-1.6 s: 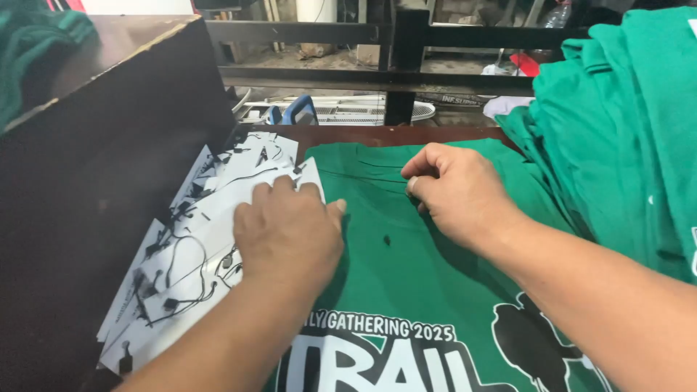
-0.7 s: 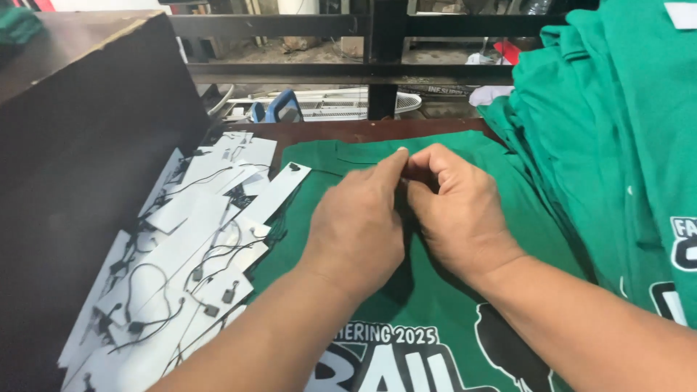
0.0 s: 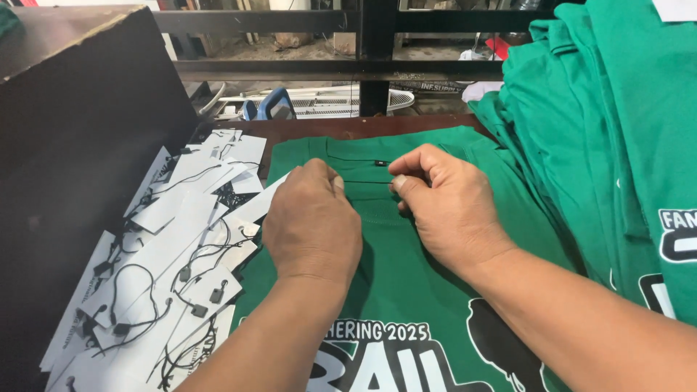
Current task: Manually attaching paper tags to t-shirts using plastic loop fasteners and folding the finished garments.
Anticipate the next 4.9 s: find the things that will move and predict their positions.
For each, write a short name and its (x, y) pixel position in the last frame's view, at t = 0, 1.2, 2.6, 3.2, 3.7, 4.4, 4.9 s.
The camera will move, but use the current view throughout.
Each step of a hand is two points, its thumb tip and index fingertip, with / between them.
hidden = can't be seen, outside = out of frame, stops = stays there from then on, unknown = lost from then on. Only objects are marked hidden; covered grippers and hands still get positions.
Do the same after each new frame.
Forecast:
left hand: (331, 186)/(332, 188) (385, 181)/(386, 180) (342, 167)/(341, 183) (337, 165)/(336, 183) (346, 170)/(334, 148) (353, 183)/(358, 184) (365, 185)/(364, 188)
right hand: (403, 184)/(390, 174) (395, 175)/(393, 168) (372, 172)/(373, 181) (365, 174)/(370, 181) (374, 172)/(383, 183) (373, 175)/(378, 182) (375, 173)/(375, 185)

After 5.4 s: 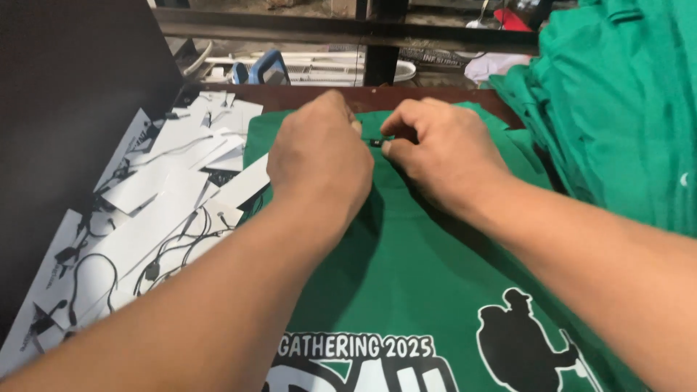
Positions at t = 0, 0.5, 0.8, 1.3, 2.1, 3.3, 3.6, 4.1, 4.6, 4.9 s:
white paper tag with black loop: (246, 183) (248, 183) (249, 183) (247, 182) (248, 181) (255, 159) hidden hidden hidden hidden
left hand: (350, 131)/(347, 135) (350, 137)/(362, 146) (354, 132)/(363, 139) (354, 118)/(355, 127) (365, 128)/(369, 133) (344, 108)/(350, 112) (345, 109)/(350, 115) (342, 110)/(350, 114) (347, 112)/(358, 116) (350, 113)/(365, 118)
right hand: (388, 142)/(391, 136) (386, 119)/(389, 128) (398, 136)/(398, 128) (392, 134)/(394, 139) (393, 142)/(393, 142) (393, 131)/(397, 140) stops

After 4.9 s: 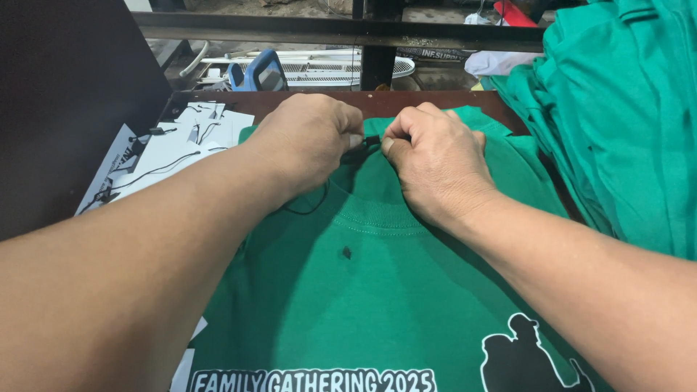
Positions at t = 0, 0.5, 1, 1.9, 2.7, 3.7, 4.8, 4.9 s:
left hand: (343, 124)/(360, 128) (353, 128)/(367, 132) (356, 132)/(368, 135) (344, 127)/(353, 136) (340, 128)/(346, 127) (320, 150)/(344, 125) outside/(485, 301) outside/(498, 304)
right hand: (390, 144)/(392, 152) (388, 143)/(392, 154) (389, 143)/(393, 153) (392, 141)/(392, 153) (446, 107)/(435, 113) (489, 141)/(480, 159) (504, 312)/(503, 327) (511, 309)/(506, 315)

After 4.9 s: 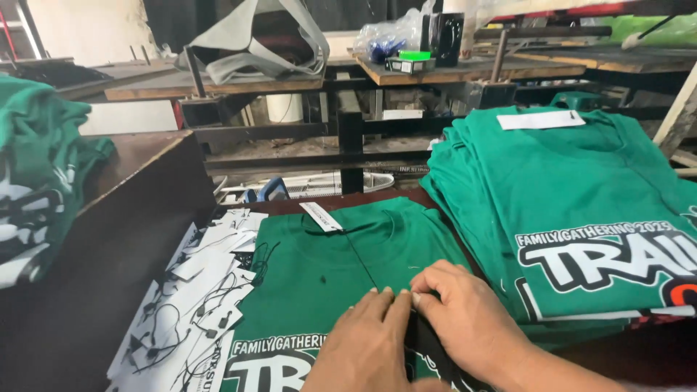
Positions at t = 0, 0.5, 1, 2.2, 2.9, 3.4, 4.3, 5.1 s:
green printed t-shirt: (343, 299) (349, 306) (354, 303) (337, 284) (368, 292) (379, 287) (611, 207) (607, 224)
white paper tag with black loop: (320, 217) (320, 221) (320, 221) (320, 221) (321, 219) (324, 214) (547, 102) (540, 114)
left hand: (456, 388)/(409, 293) (447, 365)/(420, 322) (430, 348)/(422, 340) (373, 258)/(370, 280) (386, 301)/(397, 272) (386, 277)/(404, 262) outside (614, 161)/(568, 132)
right hand: (416, 295)/(417, 303) (440, 293)/(434, 295) (459, 255)/(450, 261) (391, 207)/(365, 228) (394, 220)/(392, 219) (388, 205)/(400, 162) (641, 116)/(641, 105) (632, 136)/(618, 126)

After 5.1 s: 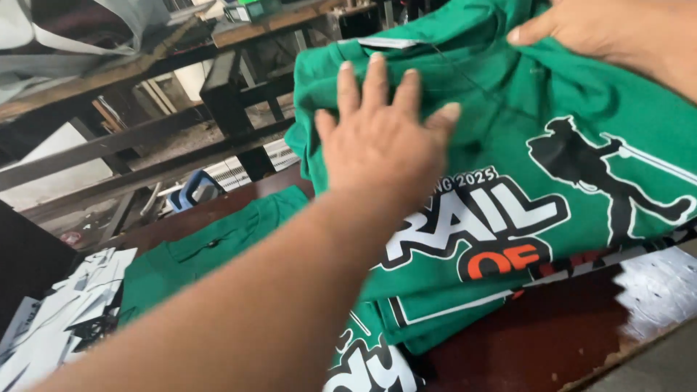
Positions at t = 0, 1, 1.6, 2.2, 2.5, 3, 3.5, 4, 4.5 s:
green printed t-shirt: (485, 169) (476, 168) (118, 271) stops
left hand: (457, 100)/(411, 65) (427, 130)/(380, 77) (298, 193)/(256, 158) (167, 330)/(144, 309) (97, 321)/(102, 295) (66, 335)/(45, 327) (58, 349)/(24, 350) (87, 295)/(50, 296) (49, 272)/(49, 271)
right hand: (509, 40)/(496, 30) (557, 73)/(544, 28) (344, 172)/(337, 113) (194, 315)/(185, 270) (152, 335)/(150, 309) (153, 341)/(151, 313) (154, 343)/(153, 314) (151, 344)/(151, 316) (148, 343)/(148, 316)

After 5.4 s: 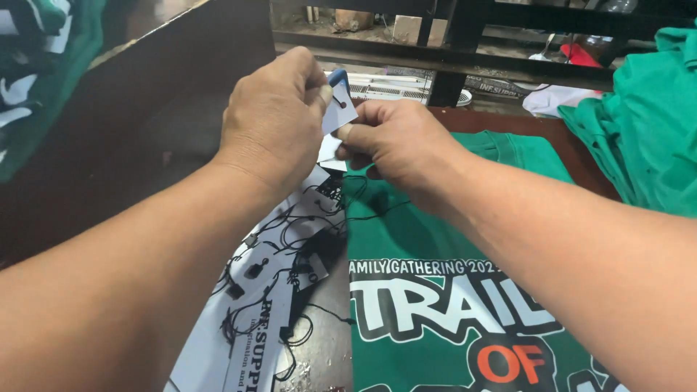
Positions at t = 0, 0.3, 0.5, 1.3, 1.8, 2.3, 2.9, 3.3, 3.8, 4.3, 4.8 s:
white paper tag with black loop: (334, 112) (353, 122) (374, 123) (363, 188) (342, 184) (363, 178) (368, 176) (368, 176) (366, 177) (360, 178) (344, 182)
left hand: (324, 91)/(319, 99) (339, 101)/(347, 102) (364, 103)/(370, 98) (479, 189)/(476, 188) (423, 184)/(421, 165) (470, 197)/(467, 193) (450, 193)/(451, 198) (448, 188)/(453, 200) (446, 185)/(446, 200) (443, 182)/(439, 190) (431, 173)/(423, 180)
right hand: (339, 135)/(342, 141) (388, 122)/(379, 134) (459, 116)/(443, 122) (478, 177)/(489, 168) (486, 177)/(483, 169) (483, 188)/(478, 171) (475, 192)/(473, 176) (470, 187)/(468, 174) (468, 186)/(461, 171) (473, 188)/(467, 172) (460, 182)/(454, 168)

